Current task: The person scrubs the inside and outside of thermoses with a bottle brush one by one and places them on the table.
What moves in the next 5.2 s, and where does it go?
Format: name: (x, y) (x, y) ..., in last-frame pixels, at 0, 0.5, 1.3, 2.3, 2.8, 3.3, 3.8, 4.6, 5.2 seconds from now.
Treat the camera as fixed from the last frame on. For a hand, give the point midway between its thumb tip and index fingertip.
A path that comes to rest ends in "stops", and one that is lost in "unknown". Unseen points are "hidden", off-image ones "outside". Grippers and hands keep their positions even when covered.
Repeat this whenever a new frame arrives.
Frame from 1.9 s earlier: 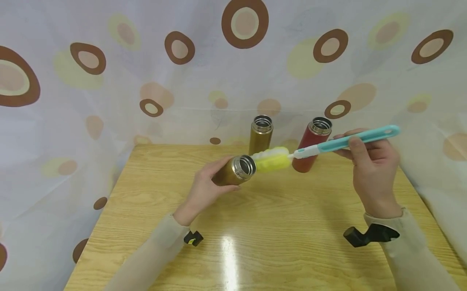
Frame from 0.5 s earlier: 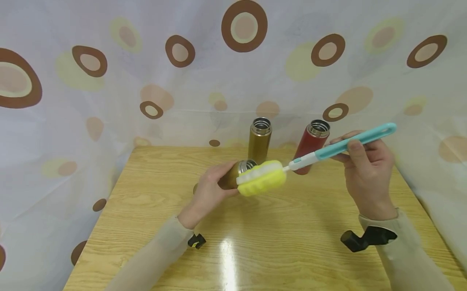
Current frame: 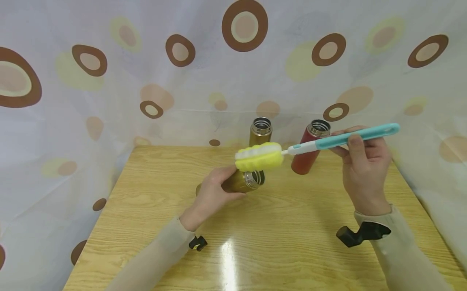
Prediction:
gold thermos: (233, 183) (232, 177) (224, 173) (221, 176) (222, 178) (219, 176) (222, 179) (232, 180) (227, 170)
bottle brush with yellow sponge and teal handle: (317, 145) (323, 143) (326, 148) (315, 155) (310, 163) (299, 170) (289, 179) (286, 169) (282, 196)
left hand: (249, 180) (245, 175) (237, 165) (228, 160) (227, 159) (223, 158) (225, 158) (232, 156) (227, 147)
right hand: (347, 133) (350, 131) (357, 135) (349, 158) (347, 165) (333, 171) (315, 186) (312, 179) (310, 192)

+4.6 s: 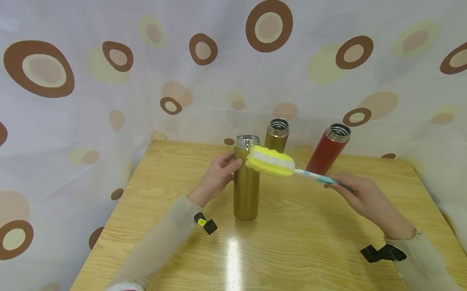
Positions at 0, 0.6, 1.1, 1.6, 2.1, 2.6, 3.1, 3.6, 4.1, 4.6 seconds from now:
gold thermos: (247, 179) (242, 169) (242, 176) (243, 179) (246, 181) (243, 170) (242, 174) (245, 181) (245, 177) (243, 169)
bottle brush with yellow sponge and teal handle: (301, 172) (296, 199) (298, 176) (300, 177) (298, 172) (290, 201) (295, 185) (298, 164) (292, 180) (292, 206)
left hand: (248, 155) (243, 147) (249, 152) (246, 149) (250, 154) (243, 144) (245, 145) (250, 150) (247, 146) (241, 142)
right hand: (329, 184) (325, 197) (330, 183) (331, 183) (325, 184) (320, 202) (324, 192) (326, 177) (322, 186) (322, 203)

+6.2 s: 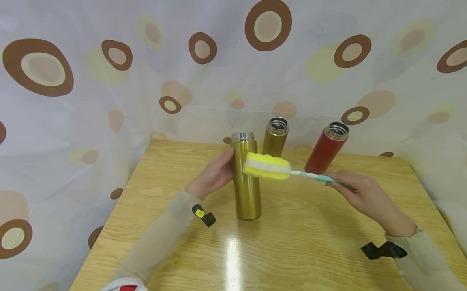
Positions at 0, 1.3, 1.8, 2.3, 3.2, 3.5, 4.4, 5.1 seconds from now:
gold thermos: (246, 177) (240, 167) (243, 170) (243, 176) (240, 168) (246, 175) (241, 171) (244, 171)
bottle brush with yellow sponge and teal handle: (298, 173) (292, 187) (294, 180) (296, 163) (291, 198) (294, 170) (287, 188) (291, 187)
left hand: (247, 147) (237, 141) (242, 147) (249, 150) (240, 142) (248, 149) (241, 140) (243, 142)
right hand: (326, 182) (321, 189) (324, 186) (324, 174) (322, 195) (322, 179) (316, 188) (320, 187)

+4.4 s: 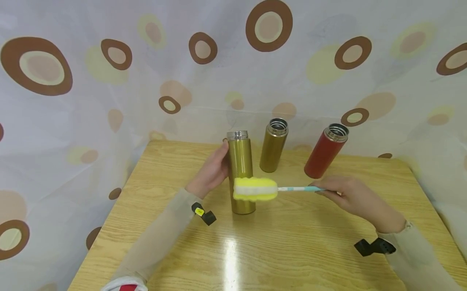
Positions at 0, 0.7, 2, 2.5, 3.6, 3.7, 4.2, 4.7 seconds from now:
gold thermos: (241, 172) (243, 172) (242, 171) (245, 177) (248, 183) (247, 182) (242, 171) (239, 166)
bottle brush with yellow sponge and teal handle: (287, 189) (290, 188) (291, 199) (290, 181) (288, 169) (287, 173) (287, 199) (290, 206)
right hand: (315, 189) (320, 188) (318, 195) (318, 184) (316, 176) (317, 179) (317, 198) (319, 203)

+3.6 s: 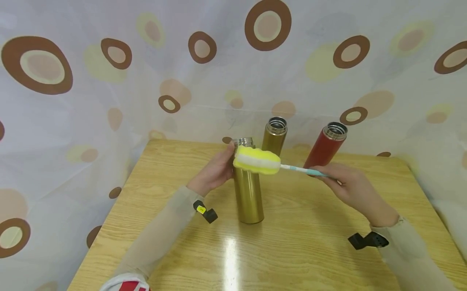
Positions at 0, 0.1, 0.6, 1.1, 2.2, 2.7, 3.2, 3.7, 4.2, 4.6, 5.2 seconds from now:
gold thermos: (247, 182) (246, 181) (241, 170) (239, 165) (188, 149) (179, 144) stops
bottle brush with yellow sponge and teal handle: (287, 167) (287, 172) (286, 197) (289, 205) (310, 196) (318, 193) (320, 193) (320, 195) (328, 192) (334, 190) (337, 191)
left hand: (247, 145) (246, 146) (240, 142) (232, 137) (190, 132) (180, 128) (177, 126) (178, 126) (174, 128) (174, 132) (210, 150)
right hand: (315, 174) (315, 177) (315, 196) (317, 202) (339, 201) (347, 198) (354, 195) (352, 192) (360, 186) (365, 181) (368, 177)

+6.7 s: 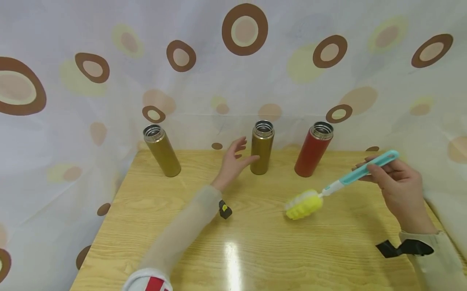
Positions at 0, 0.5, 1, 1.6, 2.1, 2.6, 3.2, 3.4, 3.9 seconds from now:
gold thermos: (261, 149) (261, 149) (262, 149) (260, 156) (258, 167) (256, 181) (258, 190) stops
bottle brush with yellow sponge and teal handle: (340, 184) (339, 184) (338, 184) (337, 184) (338, 183) (344, 179) (365, 160) (370, 155) (354, 142)
left hand: (256, 146) (265, 145) (267, 145) (266, 151) (265, 162) (263, 176) (264, 185) (265, 187) (266, 188)
right hand: (367, 163) (366, 163) (364, 163) (363, 163) (364, 161) (373, 157) (402, 143) (413, 139) (398, 124)

